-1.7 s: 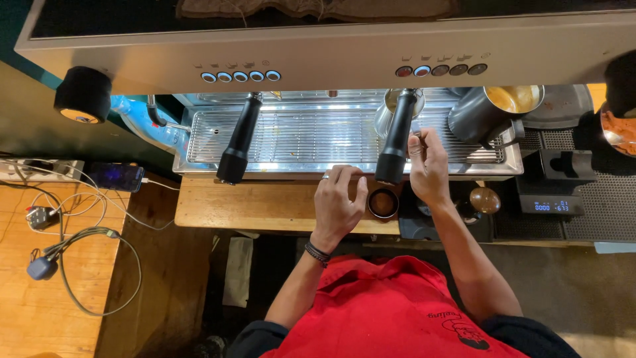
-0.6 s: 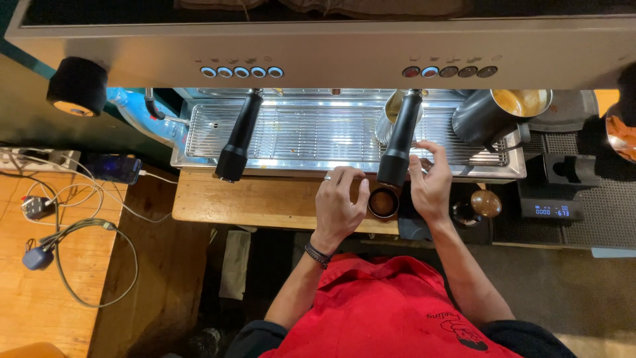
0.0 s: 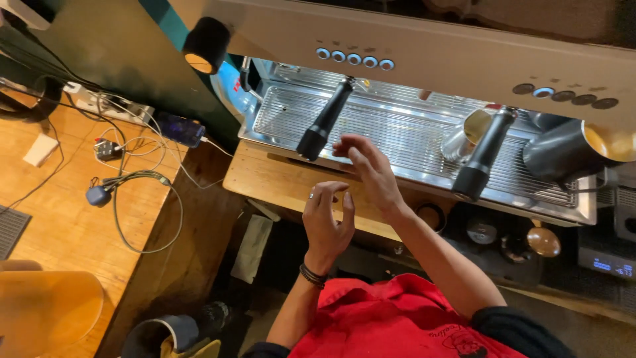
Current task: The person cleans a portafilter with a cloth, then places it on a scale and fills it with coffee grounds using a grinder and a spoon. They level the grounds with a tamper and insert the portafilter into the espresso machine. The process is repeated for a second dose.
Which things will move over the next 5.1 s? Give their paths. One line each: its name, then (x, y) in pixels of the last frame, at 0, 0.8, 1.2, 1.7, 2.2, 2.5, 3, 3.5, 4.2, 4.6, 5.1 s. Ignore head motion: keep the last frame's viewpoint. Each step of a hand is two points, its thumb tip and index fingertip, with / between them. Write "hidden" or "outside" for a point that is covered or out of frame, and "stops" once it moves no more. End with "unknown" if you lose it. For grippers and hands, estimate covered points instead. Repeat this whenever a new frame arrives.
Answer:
portafilter with black handle: (327, 117) (329, 114) (291, 85) (343, 138) (332, 171) (262, 237) (134, 345) (150, 339) (202, 295) (210, 298) (193, 314)
yellow-brown cleaning cloth: (184, 350) (184, 350) (184, 350) (184, 350) (184, 350) (184, 350) (184, 350) (184, 350) (165, 352) (164, 310) (193, 325)
left hand: (342, 192)/(348, 186) (301, 171)/(304, 168) (294, 180)/(293, 185) (304, 201)/(303, 199) (289, 212)/(289, 211) (234, 263)/(234, 261) outside outside outside (180, 319)/(170, 297) (165, 330)/(153, 322)
right hand: (351, 149)/(342, 138) (328, 95)/(324, 102) (294, 68)/(296, 74) (321, 135)/(323, 137) (313, 181)/(312, 184) (259, 262)/(256, 258) outside/(140, 350) (165, 347)/(158, 336) (207, 298)/(203, 294) (212, 302)/(209, 297) (195, 321)/(188, 315)

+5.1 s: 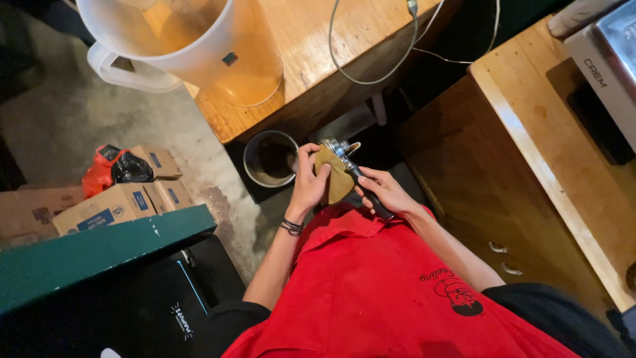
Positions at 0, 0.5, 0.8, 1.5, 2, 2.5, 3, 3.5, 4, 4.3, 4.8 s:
portafilter with black handle: (353, 171) (317, 175) (308, 177) (314, 177) (311, 184) (308, 184) (309, 181) (297, 187) (287, 161) (322, 161) (393, 186)
yellow-brown cleaning cloth: (334, 176) (299, 180) (290, 176) (262, 183) (288, 185) (291, 175) (267, 192) (276, 193) (269, 185) (282, 163) (289, 181)
left hand: (326, 166)/(319, 150) (305, 189)/(295, 167) (292, 188)/(283, 170) (262, 182)/(241, 177) (292, 200)/(286, 177) (286, 183)/(286, 183) (250, 182)/(244, 186) (280, 203)/(265, 189) (272, 195)/(254, 186) (301, 184)/(276, 166) (364, 169)/(362, 170)
right hand: (358, 180)/(347, 168) (326, 181)/(314, 174) (315, 182)/(304, 176) (324, 184)/(313, 178) (318, 188)/(309, 181) (312, 190)/(302, 184) (318, 186)/(305, 179) (305, 193)/(296, 195) (296, 174)/(293, 163) (321, 184)/(318, 173) (389, 203)/(391, 203)

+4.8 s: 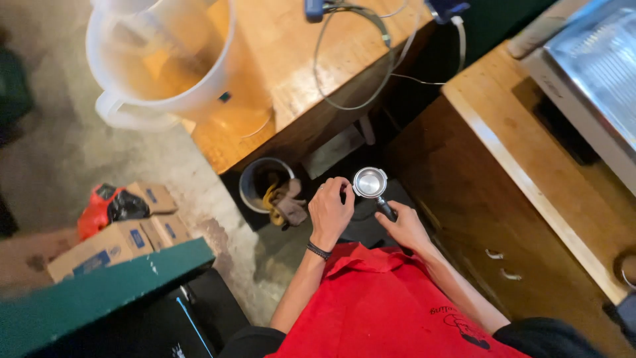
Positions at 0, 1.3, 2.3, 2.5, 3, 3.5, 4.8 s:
portafilter with black handle: (380, 200) (603, 357) outside outside outside outside outside
black metal dosing ring: (627, 268) outside outside outside outside outside outside
left hand: (349, 187)/(347, 188) outside outside outside outside outside outside
right hand: (379, 216)/(381, 217) outside outside outside outside outside outside

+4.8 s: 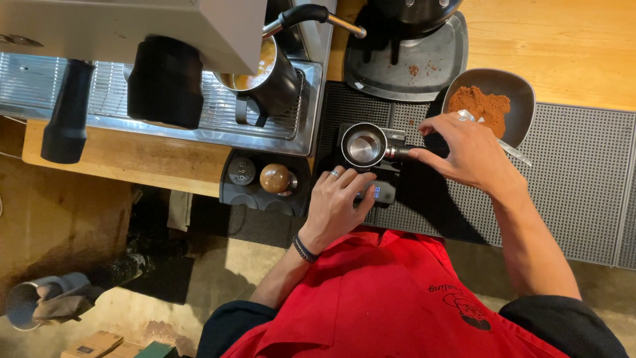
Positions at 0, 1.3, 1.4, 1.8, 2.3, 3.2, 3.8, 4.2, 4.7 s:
portafilter with black handle: (392, 152) (433, 33) (430, 25) (422, 1) (423, 5) (415, 27) stops
black metal dosing ring: (364, 145) outside outside outside outside outside stops
left hand: (373, 186)/(374, 178) (384, 152)/(385, 141) (382, 151)/(382, 140) (373, 133)/(375, 124) (377, 138)/(381, 126) (293, 201)/(293, 194) (234, 222)/(237, 216) (253, 228)/(256, 222) (314, 222)/(313, 202)
right hand: (414, 152)/(421, 133) (420, 83)/(440, 42) (420, 76)/(441, 33) (409, 44)/(426, 8) (402, 48)/(428, 10) (317, 194)/(320, 175) (256, 214)/(255, 202) (278, 223)/(278, 215) (367, 209)/(362, 205)

